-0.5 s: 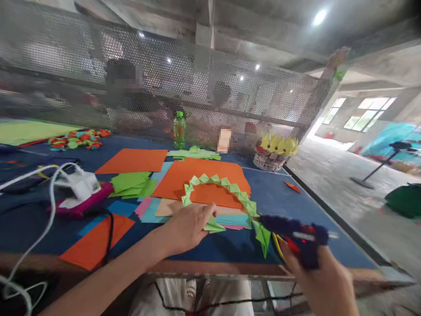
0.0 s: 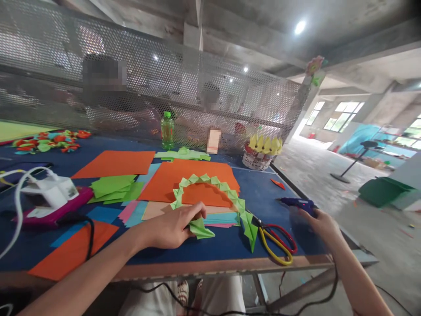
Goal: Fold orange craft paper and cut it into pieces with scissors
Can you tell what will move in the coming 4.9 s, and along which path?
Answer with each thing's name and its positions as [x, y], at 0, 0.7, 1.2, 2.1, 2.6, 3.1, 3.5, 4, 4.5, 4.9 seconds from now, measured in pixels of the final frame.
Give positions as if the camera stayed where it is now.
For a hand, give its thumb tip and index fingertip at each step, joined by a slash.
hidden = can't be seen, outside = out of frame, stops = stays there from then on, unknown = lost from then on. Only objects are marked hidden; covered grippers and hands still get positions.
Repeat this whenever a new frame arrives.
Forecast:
left hand: [197, 231]/[202, 222] [196, 224]/[204, 217] [184, 230]/[206, 217] [193, 230]/[209, 219] [200, 230]/[209, 220] [198, 224]/[209, 220] [198, 224]/[213, 219] [197, 224]/[208, 222] [203, 236]/[219, 214] [204, 229]/[208, 230]
right hand: [299, 209]/[305, 216] [250, 226]/[244, 230] [225, 225]/[228, 224] [227, 223]/[222, 226] [225, 220]/[217, 221] [222, 220]/[217, 222] [221, 221]/[216, 223] [213, 229]/[213, 222] [215, 228]/[217, 231] [214, 229]/[214, 232]

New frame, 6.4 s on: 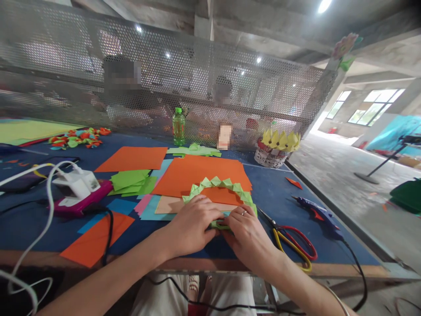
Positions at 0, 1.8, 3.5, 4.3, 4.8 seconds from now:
green origami ring: [219, 203] [224, 212] [221, 175] stops
left hand: [214, 230]/[218, 227] [202, 201]/[196, 190] [206, 166]/[203, 165] [208, 161]/[206, 158] [210, 161]/[209, 157]
right hand: [224, 228]/[224, 231] [230, 194]/[233, 192] [235, 165]/[237, 164] [233, 175]/[234, 174] [231, 173]/[233, 172]

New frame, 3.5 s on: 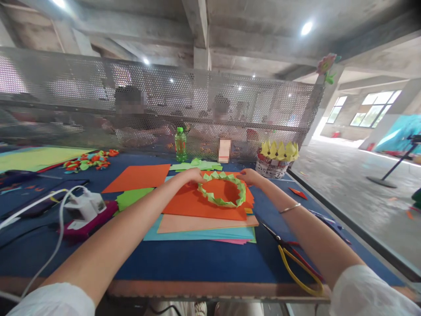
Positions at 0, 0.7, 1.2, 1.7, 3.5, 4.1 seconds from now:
left hand: [208, 181]/[204, 180] [210, 175]/[208, 172] [211, 175]/[210, 172] unknown
right hand: [236, 178]/[238, 177] [234, 189]/[236, 187] [233, 187]/[234, 185] [233, 184]/[235, 181] [224, 179]/[225, 175] [238, 185]/[234, 183]

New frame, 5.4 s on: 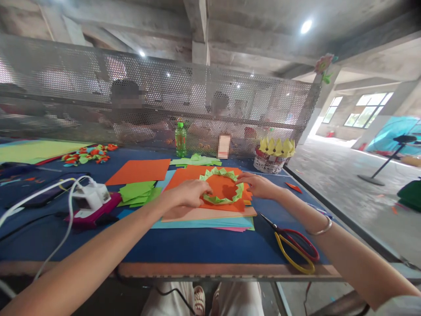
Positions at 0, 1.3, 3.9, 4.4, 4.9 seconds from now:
green origami ring: [221, 186] [221, 178] stops
small orange origami petal: [293, 187] [293, 187] [295, 187] [261, 176] [190, 214]
right hand: [241, 191]/[235, 185] [236, 183]/[234, 178] [295, 184]/[297, 183] [264, 178]/[265, 179] [200, 217]/[202, 218]

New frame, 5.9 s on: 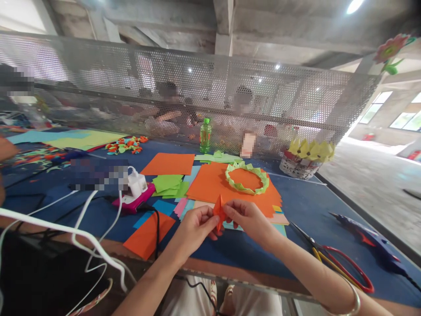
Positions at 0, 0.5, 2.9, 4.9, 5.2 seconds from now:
small orange origami petal: [219, 213] [218, 211] [207, 185] stops
orange paper strip: [150, 234] [150, 234] hidden [245, 227] [244, 226]
left hand: [227, 216]/[221, 223] [221, 222]/[216, 225] unknown
right hand: [223, 207]/[224, 218] [214, 201]/[220, 208] [276, 260]/[272, 246] [264, 254]/[260, 231] [260, 240]/[251, 239]

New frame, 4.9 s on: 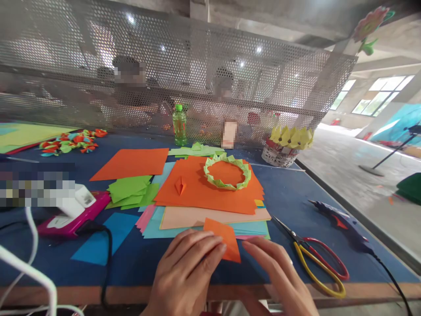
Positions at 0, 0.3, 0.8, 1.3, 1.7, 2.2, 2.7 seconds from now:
left hand: [205, 257]/[227, 249] [201, 257]/[223, 247] [193, 258]/[213, 253] [194, 259]/[213, 253] [194, 260]/[213, 255] [200, 262]/[216, 258] [201, 264]/[216, 258]
right hand: [244, 270]/[239, 245] [239, 255]/[228, 254] [237, 264]/[228, 258] [235, 265]/[227, 260] [238, 260]/[228, 254] [241, 260]/[233, 258] [240, 260]/[231, 257]

